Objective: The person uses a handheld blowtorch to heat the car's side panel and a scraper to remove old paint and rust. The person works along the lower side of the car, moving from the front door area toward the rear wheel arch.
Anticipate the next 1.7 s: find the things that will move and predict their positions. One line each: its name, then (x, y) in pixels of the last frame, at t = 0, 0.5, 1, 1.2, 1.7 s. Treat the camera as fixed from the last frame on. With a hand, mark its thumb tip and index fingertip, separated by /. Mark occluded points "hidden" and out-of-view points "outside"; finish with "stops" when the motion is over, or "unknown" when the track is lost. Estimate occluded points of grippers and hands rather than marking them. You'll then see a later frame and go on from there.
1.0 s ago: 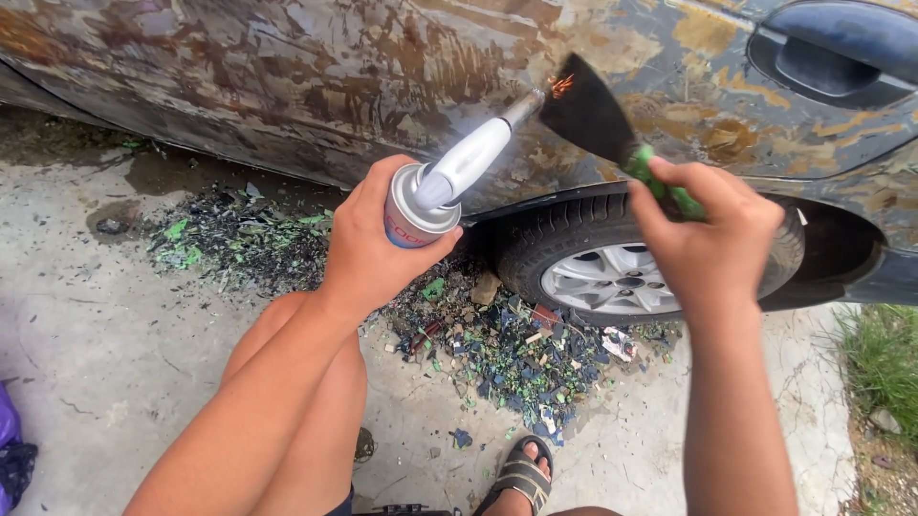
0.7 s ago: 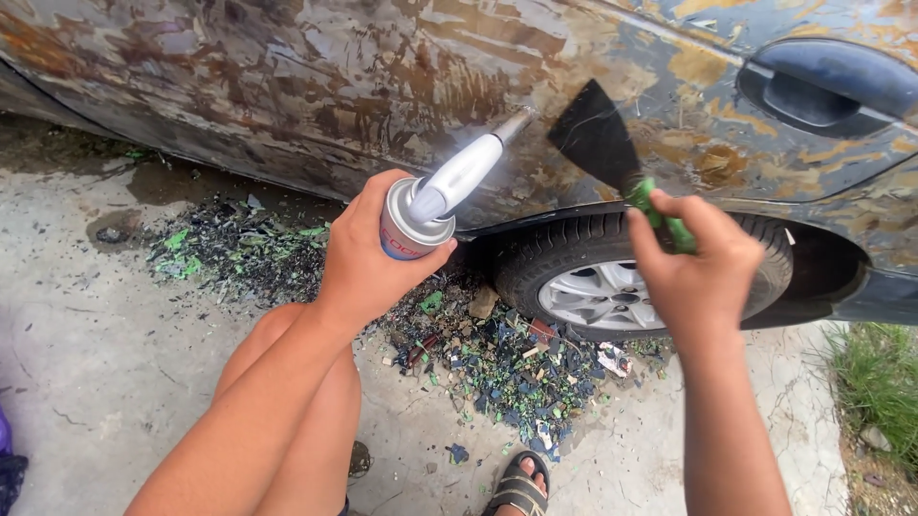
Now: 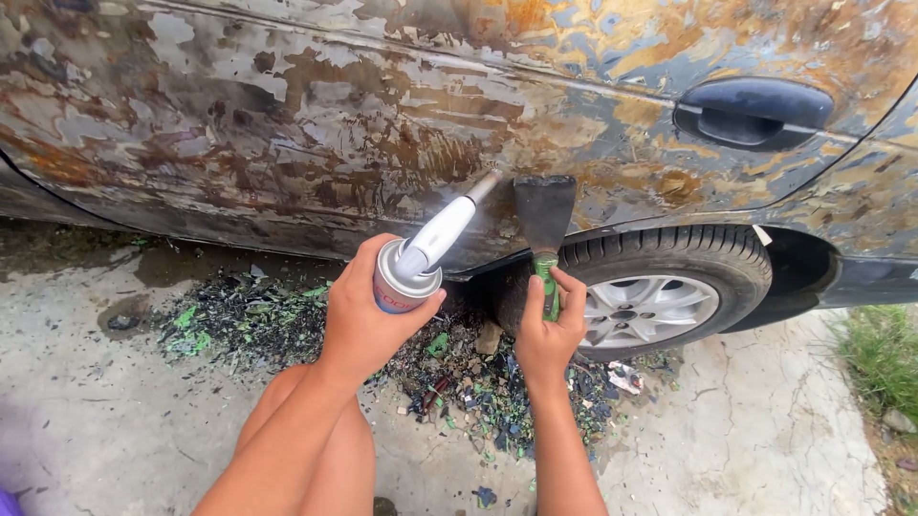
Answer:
green-handled scraper: (545, 241) (539, 241) (569, 226) (574, 212) (572, 195)
right hand: (538, 282)/(549, 274) (532, 273)/(540, 276) (572, 258)/(588, 257) (578, 248)/(595, 244) (602, 222)/(612, 219)

